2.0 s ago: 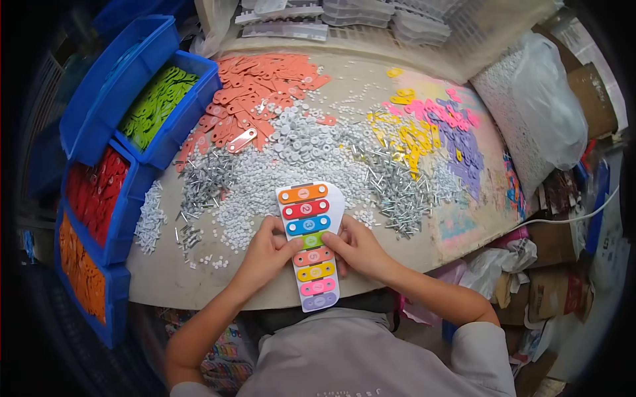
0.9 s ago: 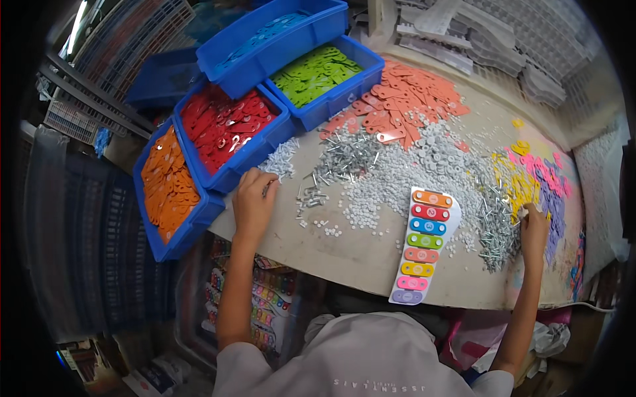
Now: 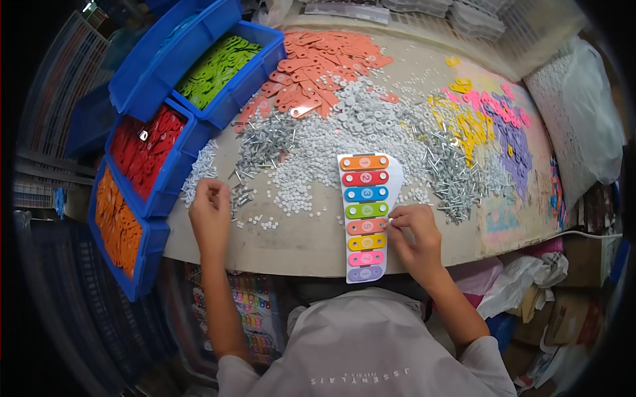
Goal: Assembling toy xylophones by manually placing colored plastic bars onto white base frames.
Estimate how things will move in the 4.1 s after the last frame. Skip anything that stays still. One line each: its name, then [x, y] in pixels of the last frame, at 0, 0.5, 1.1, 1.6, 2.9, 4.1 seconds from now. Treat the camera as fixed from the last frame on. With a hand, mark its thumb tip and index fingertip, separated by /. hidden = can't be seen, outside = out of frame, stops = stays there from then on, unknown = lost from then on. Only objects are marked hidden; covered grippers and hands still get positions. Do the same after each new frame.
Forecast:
left hand: [225, 187]/[222, 191] [345, 233]/[348, 227] [356, 227]/[348, 209] [374, 224]/[368, 196] [208, 185]/[205, 184] [336, 242]/[341, 230]
right hand: [393, 227]/[397, 225] [384, 231]/[394, 231] [380, 223]/[388, 234] [383, 224]/[384, 236] [485, 179]/[488, 177] [390, 243]/[388, 239]

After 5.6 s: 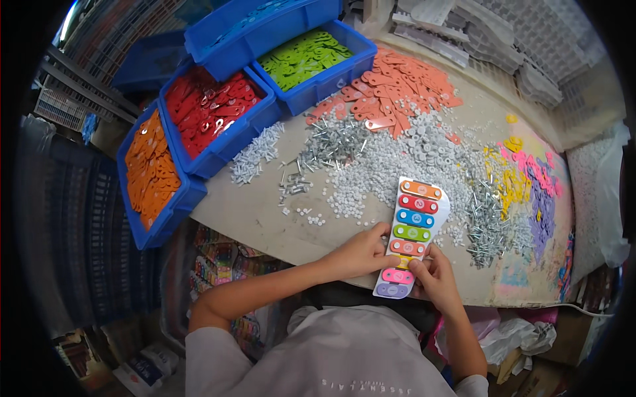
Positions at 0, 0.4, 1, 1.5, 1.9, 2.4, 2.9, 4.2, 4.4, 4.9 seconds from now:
left hand: [398, 260]/[392, 235] [276, 163]/[276, 156] [299, 184]/[302, 173] [368, 269]/[372, 260] [375, 277]/[378, 276] [388, 276]/[383, 249] [400, 270]/[397, 249] [290, 180]/[292, 179] [345, 255]/[353, 246] [375, 292]/[381, 289]
right hand: [412, 261]/[412, 255] [432, 257]/[432, 257] [515, 249]/[517, 246] [518, 250]/[519, 248] [413, 284]/[417, 280] [406, 279]/[413, 277] [405, 276]/[401, 278] [519, 251]/[521, 250] [521, 250]/[524, 245] [526, 255]/[528, 244]

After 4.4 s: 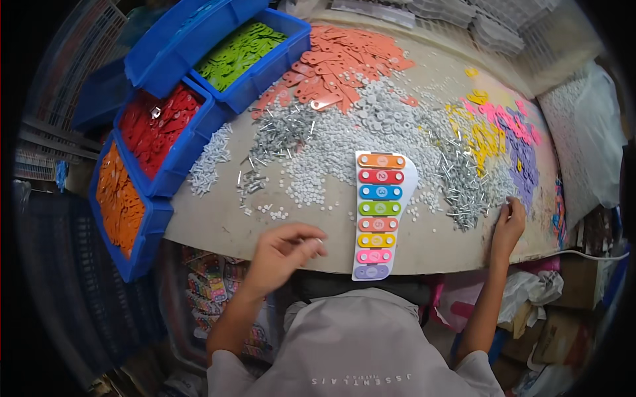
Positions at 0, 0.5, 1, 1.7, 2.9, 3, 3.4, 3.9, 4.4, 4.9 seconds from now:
toy xylophone with colored bars: [380, 213] [380, 213] [381, 215] [384, 213] [356, 210] [284, 251] [229, 311] [245, 304] hidden hidden
left hand: [315, 247]/[322, 235] [357, 277]/[363, 273] [360, 272]/[348, 244] [374, 273]/[366, 254] [363, 289]/[329, 241] [335, 309]/[289, 245] [241, 305]/[240, 299] [234, 307]/[228, 312] [322, 250]/[322, 247] [337, 247]/[338, 243]
right hand: [507, 205]/[509, 199] [514, 210]/[514, 198] [400, 269]/[406, 270] [393, 276]/[394, 275] [377, 284]/[395, 287] [350, 297]/[357, 296] [335, 285]/[329, 282] [347, 270]/[346, 268] [409, 219]/[421, 228] [466, 70]/[469, 65]

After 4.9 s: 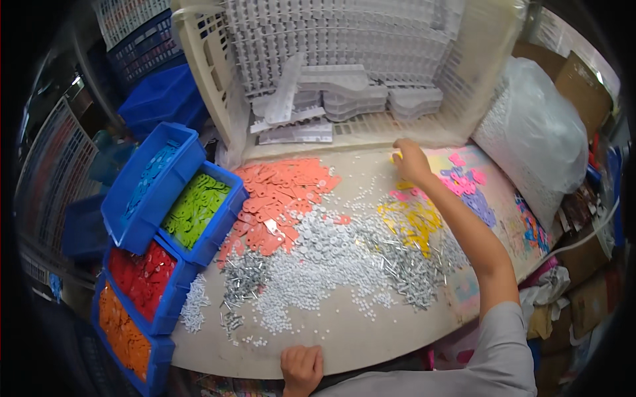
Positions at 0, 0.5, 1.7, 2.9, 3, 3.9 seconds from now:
white xylophone base frame: [288, 118] [291, 119] [344, 318] stops
left hand: [320, 354]/[319, 352] [314, 354]/[313, 351] [343, 346]/[333, 332] [251, 300]/[249, 296] [250, 300]/[248, 296] [315, 292]/[313, 286]
right hand: [393, 155]/[395, 148] [321, 148]/[321, 125] [362, 269]/[359, 258] [390, 280]/[387, 274] [385, 281]/[381, 275] [340, 279]/[336, 275]

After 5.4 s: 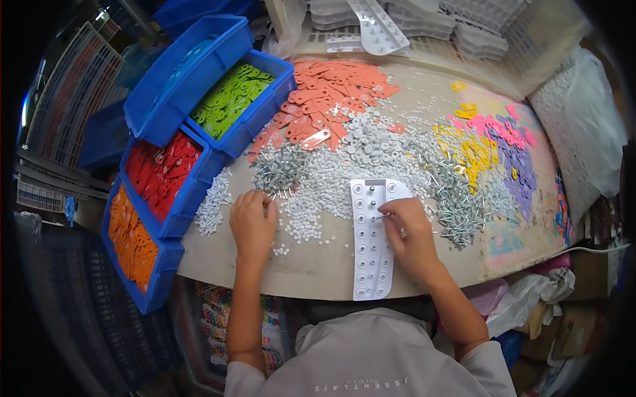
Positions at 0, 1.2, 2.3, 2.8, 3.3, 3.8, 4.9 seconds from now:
left hand: [273, 201]/[268, 205] [377, 239]/[375, 236] [346, 254]/[346, 247] [370, 259]/[365, 254] [374, 271]/[372, 265] [256, 229]/[253, 225] [257, 231]/[253, 230]
right hand: [390, 220]/[387, 211] [445, 229]/[452, 220] [385, 251]/[385, 243] [426, 242]/[427, 235] [454, 236]/[454, 233] [416, 262]/[415, 255] [378, 281]/[378, 278]

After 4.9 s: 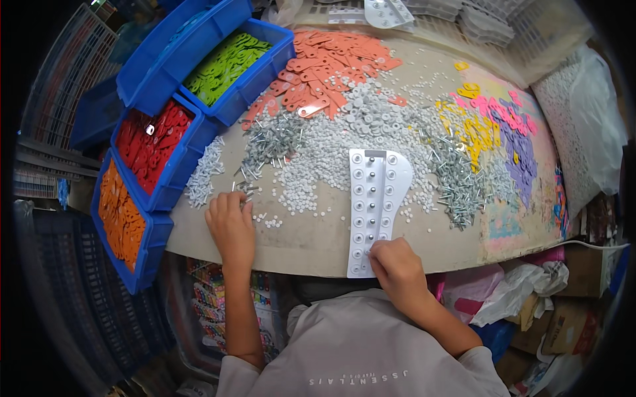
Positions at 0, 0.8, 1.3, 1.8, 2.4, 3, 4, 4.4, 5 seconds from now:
left hand: [249, 204]/[244, 202] [242, 204]/[240, 200] [348, 263]/[354, 254] [357, 275]/[362, 267] [343, 181]/[341, 172] [379, 147]/[379, 142] [358, 143]/[358, 136] [357, 166]/[356, 163] [358, 172]/[358, 164]
right hand: [374, 258]/[375, 256] [372, 277]/[382, 254] [366, 280]/[378, 252] [367, 279]/[379, 253] [420, 183]/[422, 178] [396, 138]/[399, 133] [394, 168]/[396, 164] stops

